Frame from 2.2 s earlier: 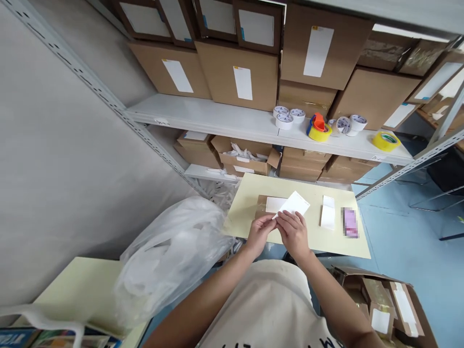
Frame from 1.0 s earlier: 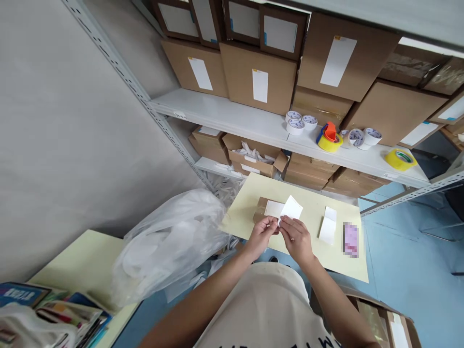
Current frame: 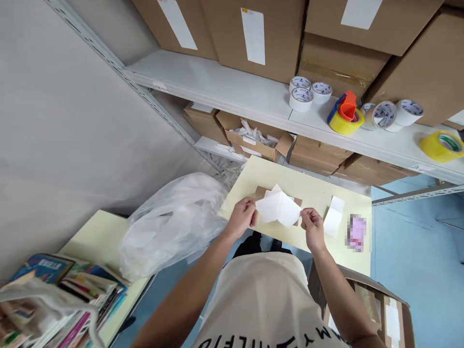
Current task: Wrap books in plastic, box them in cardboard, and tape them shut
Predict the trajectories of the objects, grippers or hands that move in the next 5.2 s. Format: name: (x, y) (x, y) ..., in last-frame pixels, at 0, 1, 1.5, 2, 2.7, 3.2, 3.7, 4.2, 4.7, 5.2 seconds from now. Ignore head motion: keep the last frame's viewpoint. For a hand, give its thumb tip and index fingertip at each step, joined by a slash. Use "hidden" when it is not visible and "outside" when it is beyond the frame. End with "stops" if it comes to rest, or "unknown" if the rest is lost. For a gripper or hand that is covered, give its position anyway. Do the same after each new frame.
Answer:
white adhesive label: (289, 210) (271, 207) (257, 202) (269, 219) (274, 204) (276, 204) stops
label backing paper: (267, 207) (257, 179) (252, 167) stops
left hand: (259, 201)/(254, 207) (244, 187)/(242, 169) (243, 199)/(242, 203) (257, 212)/(253, 216) (263, 204)/(259, 204) (263, 203)/(257, 199) (260, 201)/(257, 200) (265, 215)/(272, 198) (264, 214)/(270, 199) (266, 203)/(261, 189)
right hand: (302, 209)/(302, 216) (279, 210)/(280, 216) (258, 212)/(268, 203) (281, 222)/(281, 223) (284, 207)/(284, 208) (284, 210)/(283, 208) (285, 210)/(288, 205) (277, 214)/(286, 201) (275, 224)/(284, 208) (288, 214)/(303, 209)

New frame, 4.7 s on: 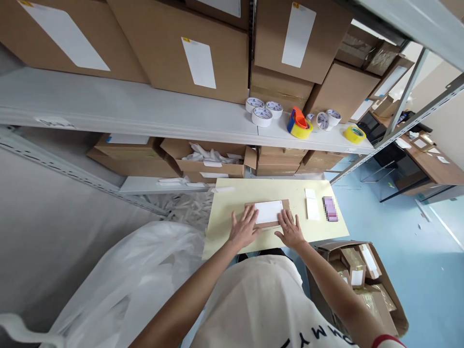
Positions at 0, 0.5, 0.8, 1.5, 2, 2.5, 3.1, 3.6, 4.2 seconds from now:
white adhesive label: (268, 212) (269, 211) (288, 221) (404, 287) (445, 285) hidden hidden hidden hidden
flat taped cardboard parcel: (268, 214) (265, 215) (278, 223) (365, 283) (394, 282) (394, 282) (394, 282) hidden hidden
left hand: (262, 227)/(261, 211) (258, 217)/(246, 207) (278, 213)/(270, 209) (402, 273)/(391, 255) (381, 268)/(373, 262) (329, 243)/(320, 242) (295, 236)/(289, 236) (263, 251)/(257, 251) outside
right hand: (274, 232)/(276, 214) (282, 217)/(290, 208) (310, 224)/(311, 219) (432, 312)/(433, 313) (391, 286)/(402, 285) (349, 250)/(352, 237) (316, 232)/(310, 224) (281, 229)/(272, 229) (224, 309)/(211, 312)

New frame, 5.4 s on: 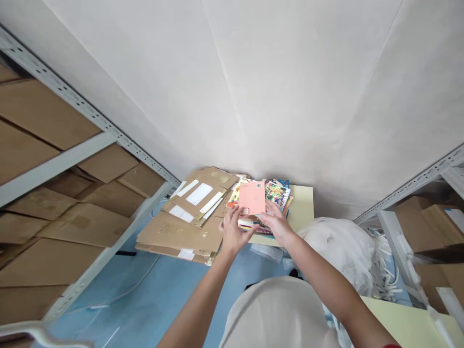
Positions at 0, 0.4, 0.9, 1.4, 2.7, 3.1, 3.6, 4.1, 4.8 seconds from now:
small pink book: (252, 197) (251, 224) (302, 341) outside outside outside outside outside outside
left hand: (254, 221)/(244, 208) (236, 236)/(242, 230) (304, 305)/(305, 301) unknown
right hand: (260, 213)/(264, 200) (265, 237)/(267, 227) outside/(323, 322) outside outside outside outside outside outside

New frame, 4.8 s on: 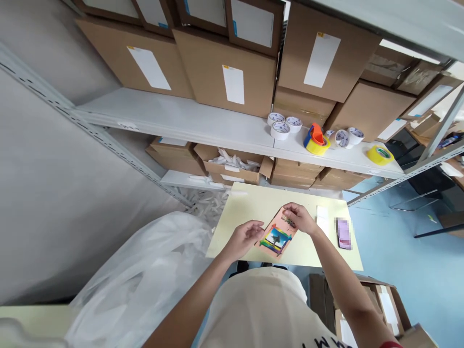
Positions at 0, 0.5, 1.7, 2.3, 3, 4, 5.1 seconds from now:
small pink book: (280, 233) (274, 225) (239, 201) (240, 201) stops
left hand: (263, 230)/(264, 228) (262, 229)/(262, 235) (237, 214)/(233, 205) (233, 216)/(232, 206) (235, 232)/(234, 226) (247, 264)/(244, 257) (312, 141)/(305, 136)
right hand: (282, 211)/(281, 212) (289, 230)/(289, 213) (243, 212)/(248, 207) (247, 213)/(248, 206) (255, 229)/(256, 220) (272, 248)/(271, 243) unknown

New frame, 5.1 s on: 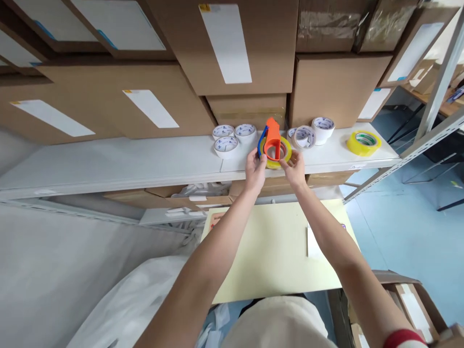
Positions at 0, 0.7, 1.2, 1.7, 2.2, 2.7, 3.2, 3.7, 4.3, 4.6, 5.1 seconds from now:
orange and blue tape dispenser with yellow tape: (274, 145) (290, 235) (291, 236) (293, 234) stops
translucent white wrapping sheet: hidden hidden hidden hidden hidden outside outside (120, 336) (216, 293) (212, 287) (229, 271)
left hand: (265, 152)/(259, 145) (285, 242)/(279, 235) (288, 243)/(282, 234) (255, 277)/(252, 270) outside outside outside outside/(100, 338) (164, 330)/(178, 301) (165, 277)/(161, 265) (233, 290)/(233, 272)

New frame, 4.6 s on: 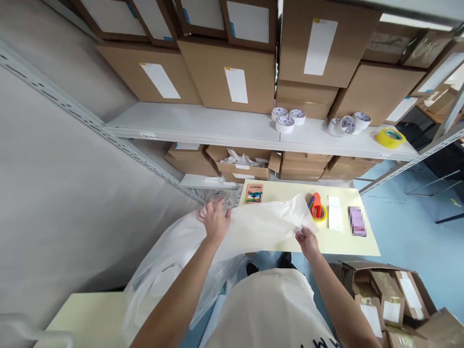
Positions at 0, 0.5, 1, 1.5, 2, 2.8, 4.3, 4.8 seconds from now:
small pink book: (254, 194) (254, 194) (254, 194) (254, 194) (254, 194) (287, 225) (292, 228) (292, 224)
left hand: (231, 210)/(228, 201) (266, 241)/(265, 229) (265, 242)/(259, 227) (263, 239)/(257, 227) (248, 203)/(249, 202) (277, 233)/(279, 229) (288, 245)/(290, 233) (295, 230)/(297, 231)
right hand: (301, 226)/(303, 227) (305, 244)/(308, 239) (296, 240)/(294, 224) (297, 236)/(295, 223) (258, 205)/(258, 199) (294, 232)/(296, 229) (296, 232)/(300, 231) unknown

